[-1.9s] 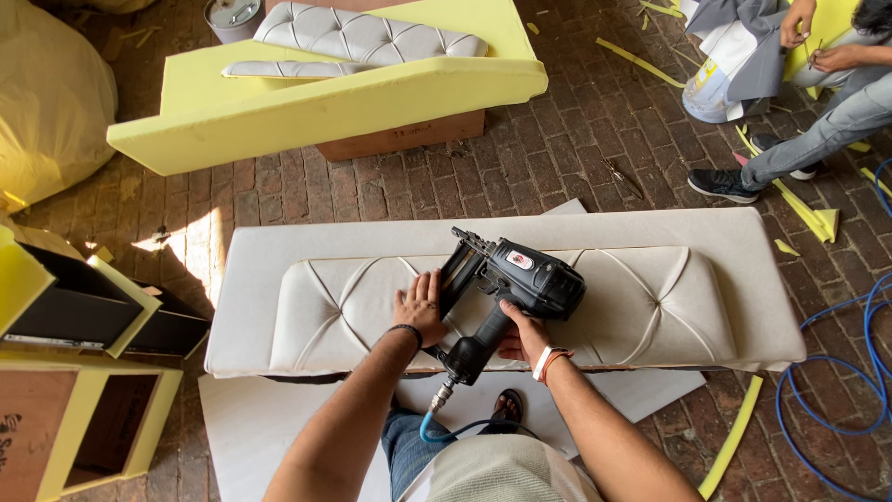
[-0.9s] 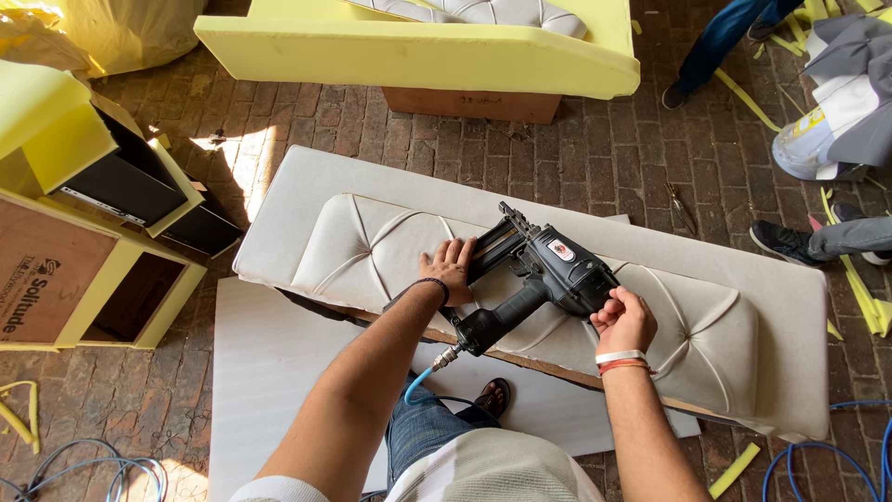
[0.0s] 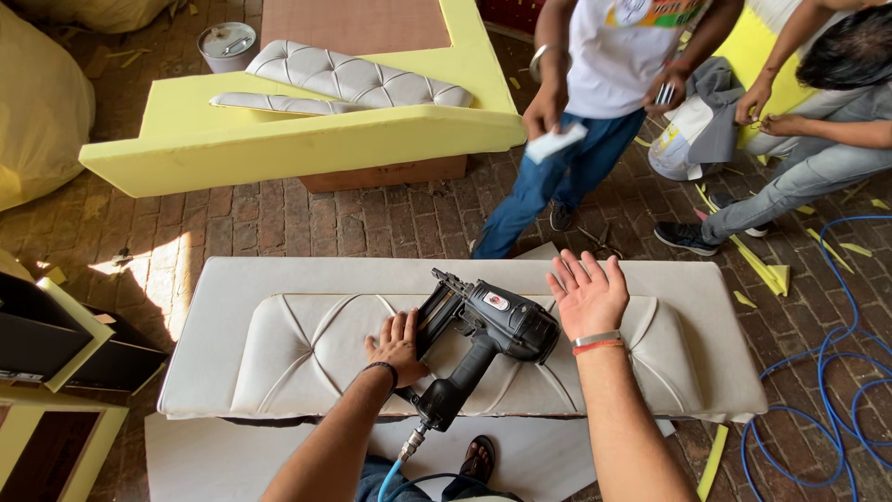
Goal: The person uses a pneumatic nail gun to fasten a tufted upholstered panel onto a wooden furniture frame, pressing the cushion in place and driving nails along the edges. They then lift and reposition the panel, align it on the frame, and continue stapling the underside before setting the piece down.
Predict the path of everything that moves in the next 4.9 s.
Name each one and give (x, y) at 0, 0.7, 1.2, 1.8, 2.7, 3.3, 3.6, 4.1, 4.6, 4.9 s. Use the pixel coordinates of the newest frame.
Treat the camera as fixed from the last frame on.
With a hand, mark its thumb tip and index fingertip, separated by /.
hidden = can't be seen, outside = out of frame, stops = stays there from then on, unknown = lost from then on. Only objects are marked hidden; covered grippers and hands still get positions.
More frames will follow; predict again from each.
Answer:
black pneumatic nail gun: (481, 335) (468, 338) (486, 348) (496, 353) (496, 358) (484, 354) (471, 350) (471, 344) (450, 435) outside
silver strip of nails: (556, 142) (530, 308) (439, 375) (468, 377) (443, 372) (427, 367) (444, 325) (450, 309) (433, 391) (391, 465)
left hand: (426, 375)/(413, 308) (429, 379)/(413, 309) (399, 381)/(408, 350) (401, 399)/(423, 363) (404, 406)/(415, 386) (401, 426)/(398, 424) (426, 359)/(428, 361) (354, 389)/(347, 356) (339, 407)/(326, 359) (328, 394)/(327, 346)
right hand: (613, 256)/(582, 250) (533, 316)/(519, 311) (456, 374)/(438, 359) (469, 361)/(473, 363) (452, 372)/(470, 374) (498, 365)/(504, 369) (479, 351)/(478, 353) (486, 336)/(483, 343) (477, 449)/(462, 426) outside

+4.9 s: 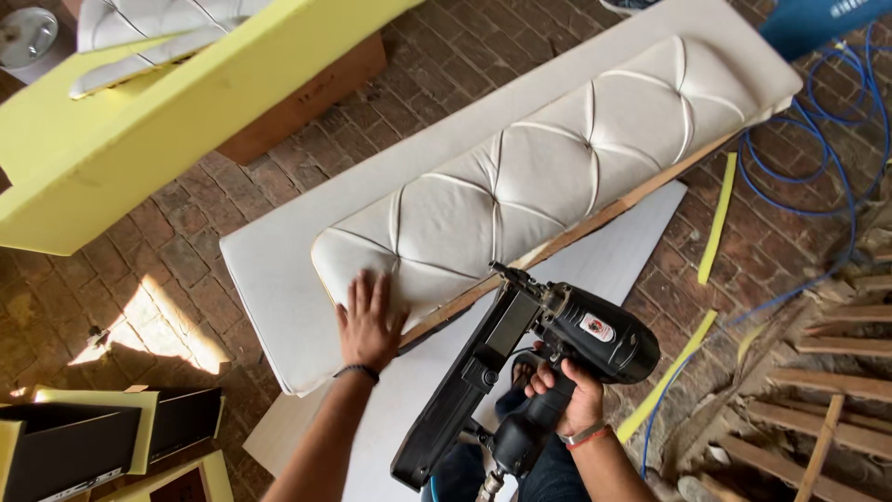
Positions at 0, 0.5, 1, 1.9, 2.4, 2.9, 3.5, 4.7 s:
black pneumatic nail gun: (537, 363) (507, 357) (403, 289) (391, 290) (388, 294) (432, 256) (443, 259) (406, 287)
silver strip of nails: (511, 322) (486, 339) hidden hidden hidden hidden hidden hidden
left hand: (408, 311)/(380, 274) (346, 211)/(326, 205) (313, 151)/(298, 151) (315, 140)/(295, 123) (311, 139)/(295, 124) (429, 110)/(394, 90) (444, 105)/(411, 91) (314, 210)/(287, 169)
right hand: (569, 363)/(540, 347) (531, 359)/(507, 357) (424, 241)/(415, 252) (402, 211)/(391, 225) (401, 225)/(383, 233) (465, 209)/(443, 209) (478, 204)/(467, 217) (420, 247)/(398, 254)

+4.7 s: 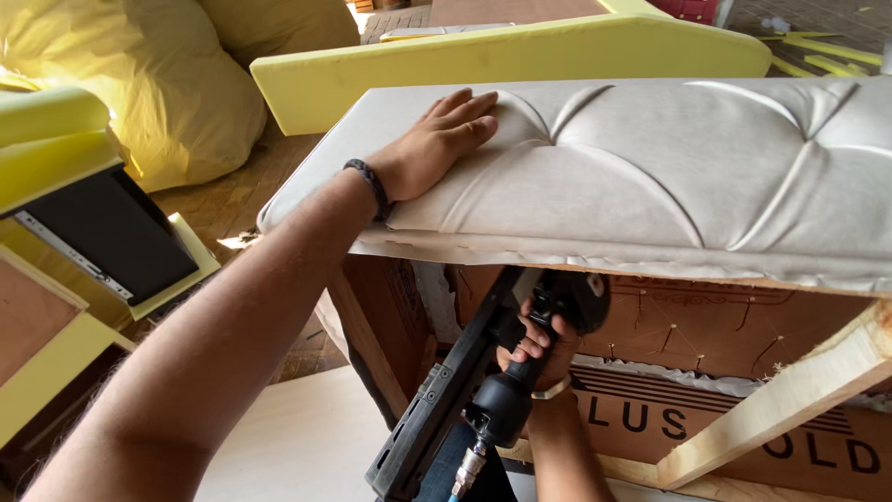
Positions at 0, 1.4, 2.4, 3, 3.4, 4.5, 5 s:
black pneumatic nail gun: (509, 356) outside hidden hidden hidden hidden hidden
white upholstered wooden frame with long tufted panel: (655, 223) (655, 223) (655, 223) (655, 223) (655, 223) (739, 344) (730, 370)
left hand: (483, 123)/(486, 97) (438, 256)/(452, 221) outside outside (682, 359)/(685, 345) (818, 343)/(758, 318) (752, 334)/(739, 343)
right hand: (563, 318)/(528, 305) outside unknown

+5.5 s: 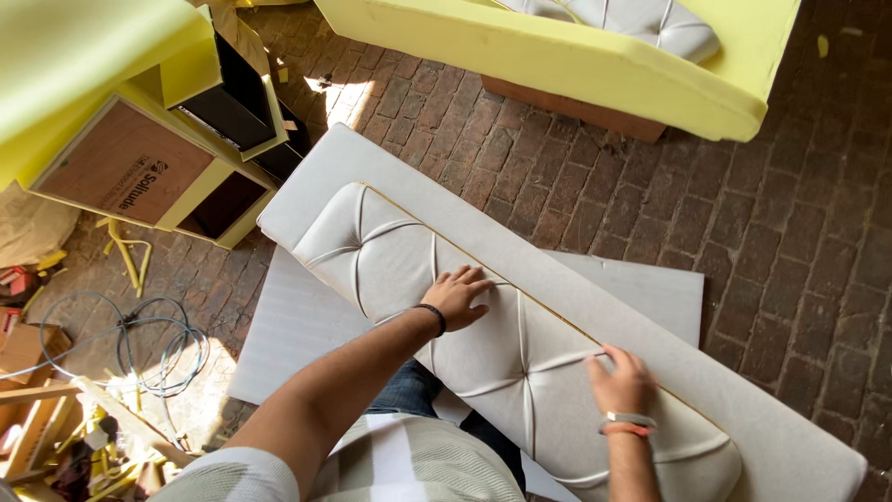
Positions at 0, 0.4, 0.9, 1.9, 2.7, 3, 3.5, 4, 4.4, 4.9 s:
white upholstered wooden frame with long tufted panel: (516, 342) (519, 337) (535, 344) (547, 336) (501, 350) (503, 350) (487, 353) (359, 409) (415, 453) (512, 451)
left hand: (485, 311)/(491, 280) (441, 268)/(444, 245) (419, 218)/(412, 202) (337, 268)/(335, 228) (412, 183)/(424, 184) (414, 195)/(428, 200) (411, 215)/(423, 222) (330, 266)/(413, 246) (427, 375)/(535, 269) (517, 356)/(604, 269)
right hand: (592, 358)/(608, 347) (506, 332)/(518, 318) (450, 367)/(475, 357) (431, 322)/(452, 318) (355, 305)/(374, 331) (344, 283)/(351, 304) (342, 338)/(360, 351) outside outside outside

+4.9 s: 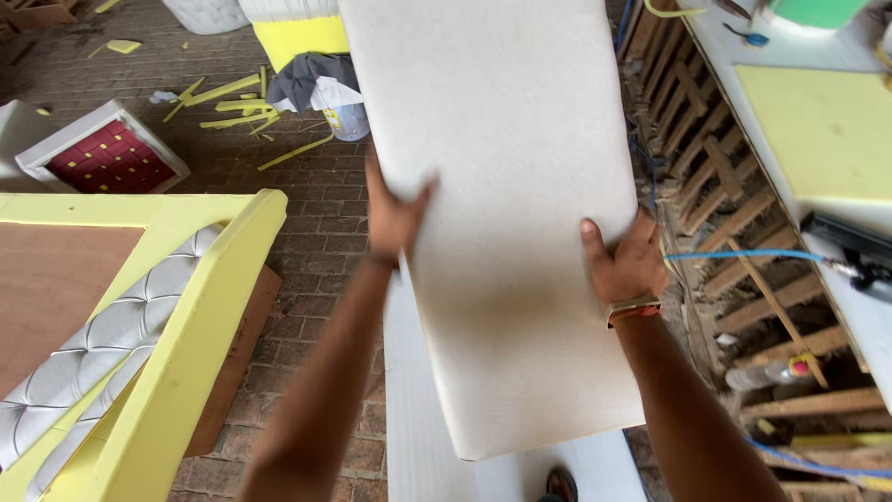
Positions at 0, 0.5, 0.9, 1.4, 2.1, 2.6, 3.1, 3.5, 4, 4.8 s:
white upholstered wooden frame with long tufted panel: (502, 209) (474, 189) (460, 196) (365, 211) (391, 200) (423, 161) (396, 202) (358, 217) (287, 215) (213, 249)
left hand: (437, 177)/(378, 132) (402, 272)/(391, 298) (341, 190)/(343, 193) (199, 304)/(217, 293) (244, 318)/(262, 283) (271, 90)/(293, 93) (211, 218)/(244, 209) (171, 351)/(201, 326) (104, 307)/(139, 303) (98, 350)/(144, 336)
right hand: (580, 225)/(644, 205) (591, 289)/(577, 287) (573, 170)/(548, 181) (425, 203)/(414, 207) (588, 260)/(550, 246) (557, 166)/(535, 143) (487, 285)/(489, 255) (459, 343)/(462, 310) (282, 288)/(291, 253) (212, 321)/(230, 292)

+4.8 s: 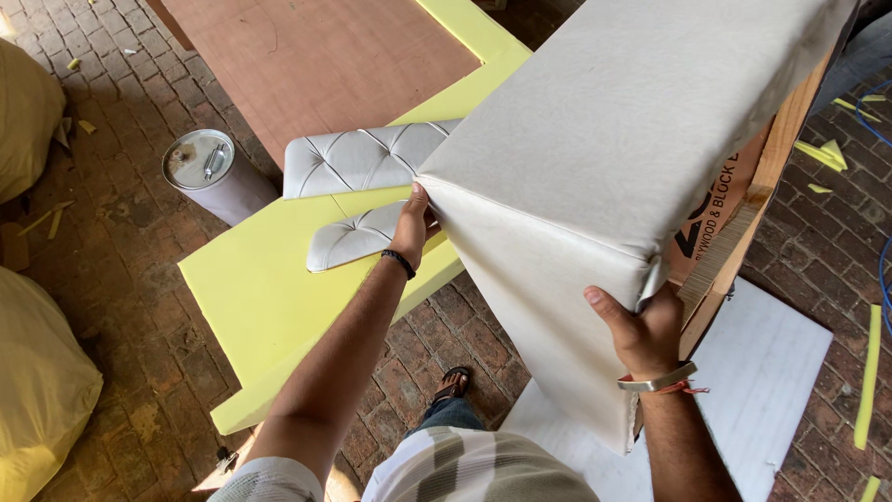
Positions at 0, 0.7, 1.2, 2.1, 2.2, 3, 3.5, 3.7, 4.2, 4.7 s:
white upholstered wooden frame with long tufted panel: (613, 195) (583, 188) (571, 189) (595, 186) (604, 190) (845, 298) (888, 296) stops
short white tufted panel with gold trim: (365, 234) (374, 244) (368, 253) outside outside (844, 207) outside outside outside outside
left hand: (416, 183)/(439, 190) (382, 242)/(384, 256) (364, 243)/(385, 258) outside outside outside/(809, 27) outside/(812, 95) outside/(820, 99) outside/(848, 158) outside
right hand: (595, 292)/(616, 266) (549, 295)/(568, 278) (549, 318)/(565, 294) (466, 247)/(482, 227) (470, 248)/(489, 220) (737, 472)/(728, 391) outside outside outside outside

